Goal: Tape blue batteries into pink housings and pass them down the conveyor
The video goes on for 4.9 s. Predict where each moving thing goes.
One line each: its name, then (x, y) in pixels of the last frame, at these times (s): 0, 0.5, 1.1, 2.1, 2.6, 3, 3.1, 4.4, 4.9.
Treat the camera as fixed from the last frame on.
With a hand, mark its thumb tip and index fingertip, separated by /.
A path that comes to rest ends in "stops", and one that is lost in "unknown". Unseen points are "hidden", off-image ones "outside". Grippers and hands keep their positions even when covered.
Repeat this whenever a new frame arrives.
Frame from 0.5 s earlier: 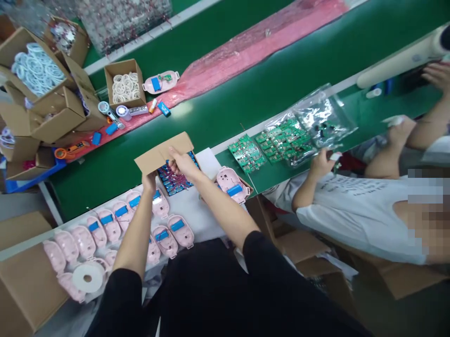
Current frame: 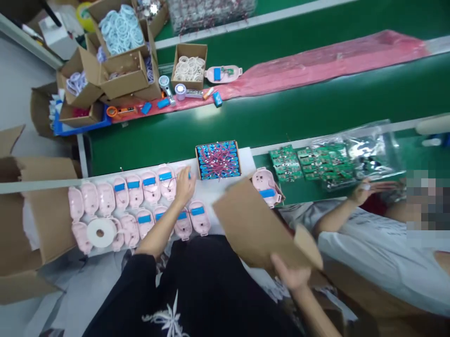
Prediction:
white double-sided tape roll: (101, 232) (101, 232) (78, 272) (95, 274) (84, 277) (75, 279) (71, 280) (70, 289) (70, 288)
blue battery with wires: hidden hidden hidden hidden hidden (118, 288) outside (130, 230) (127, 224)
left hand: (192, 177)/(189, 168) (148, 271)/(147, 276) (91, 288)/(78, 278) (120, 287)/(108, 274) unknown
right hand: (266, 249)/(269, 229) (207, 327)/(201, 323) (106, 315)/(117, 287) (198, 162)/(199, 157) (190, 168)/(189, 166) (101, 295)/(125, 277) outside/(103, 321) (127, 238)/(125, 229) (122, 232)/(121, 226)

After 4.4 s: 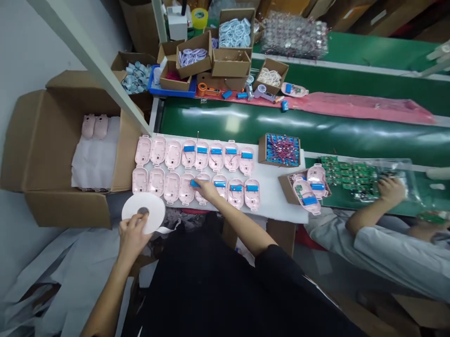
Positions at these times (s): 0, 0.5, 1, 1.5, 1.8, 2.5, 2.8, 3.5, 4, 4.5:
white double-sided tape roll: (143, 213) (138, 214) (193, 177) (209, 172) (209, 173) (229, 193) (230, 192) (222, 188) (208, 180) (197, 182)
left hand: (151, 226)/(148, 215) (148, 227)/(144, 216) (187, 189)/(196, 180) (213, 186)/(208, 174) (212, 191)/(210, 175) (234, 218)/(227, 196) (229, 216)/(222, 193) (225, 205)/(218, 188) (216, 200)/(208, 182) (213, 195)/(198, 193)
right hand: (196, 187)/(193, 180) (186, 183)/(182, 180) (200, 208)/(202, 213) (244, 203)/(241, 213) (248, 209)/(243, 219) (261, 219)/(243, 227) (246, 220)/(234, 231) (229, 220)/(209, 225) (230, 211)/(223, 222) (276, 139)/(275, 137)

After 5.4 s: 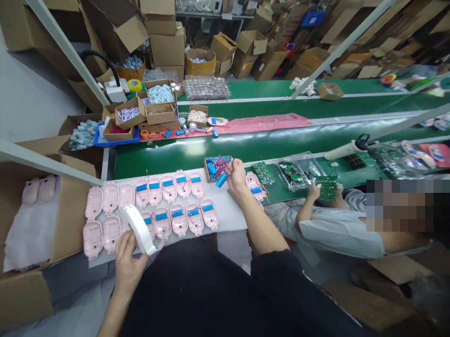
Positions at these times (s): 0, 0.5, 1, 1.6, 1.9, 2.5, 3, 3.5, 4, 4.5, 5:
white double-sided tape roll: (139, 229) (139, 243) (143, 244) (136, 239) (112, 248) (56, 309) (44, 297) (105, 255) (112, 253) (114, 257) (110, 256)
blue battery with wires: (222, 180) (192, 278) (188, 231) (171, 210) (175, 194) (134, 190) (127, 195) stops
blue battery with wires: (212, 168) (212, 168) (212, 168) (212, 168) (212, 168) (212, 168) (212, 168) (199, 185) (174, 218) (148, 238) (142, 238)
left hand: (147, 243)/(139, 229) (145, 263)/(141, 248) (134, 268)/(148, 250) (137, 262)/(147, 240) (119, 267)/(119, 250) (72, 313)/(60, 308) (69, 297)/(45, 291) (122, 265)/(108, 256) (127, 265)/(114, 254) stops
right hand: (234, 158)/(233, 163) (190, 280)/(175, 260) (181, 253)/(177, 236) (168, 207)/(169, 201) (166, 195)/(170, 192) (125, 198)/(126, 194) (121, 199)/(123, 195) unknown

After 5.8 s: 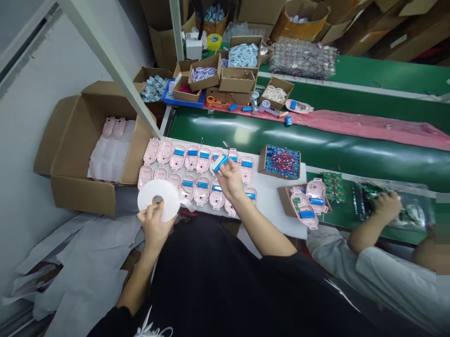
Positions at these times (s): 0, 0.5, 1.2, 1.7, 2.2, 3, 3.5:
white double-sided tape roll: (158, 200) (128, 217) (116, 206) (147, 213) (151, 211) (157, 212) (161, 212)
blue battery with wires: (221, 164) (172, 179) stops
left hand: (175, 212)/(165, 201) (142, 226)/(132, 218) (129, 222)/(117, 207) (148, 237)/(153, 215) (158, 234)/(155, 211) (157, 235)/(160, 211) (158, 232)/(162, 214)
right hand: (223, 164)/(227, 156) (173, 183)/(169, 176) (119, 225)/(127, 227) (147, 244)/(158, 247) (158, 231)/(168, 238) (158, 237)/(169, 246) (159, 239)/(174, 248)

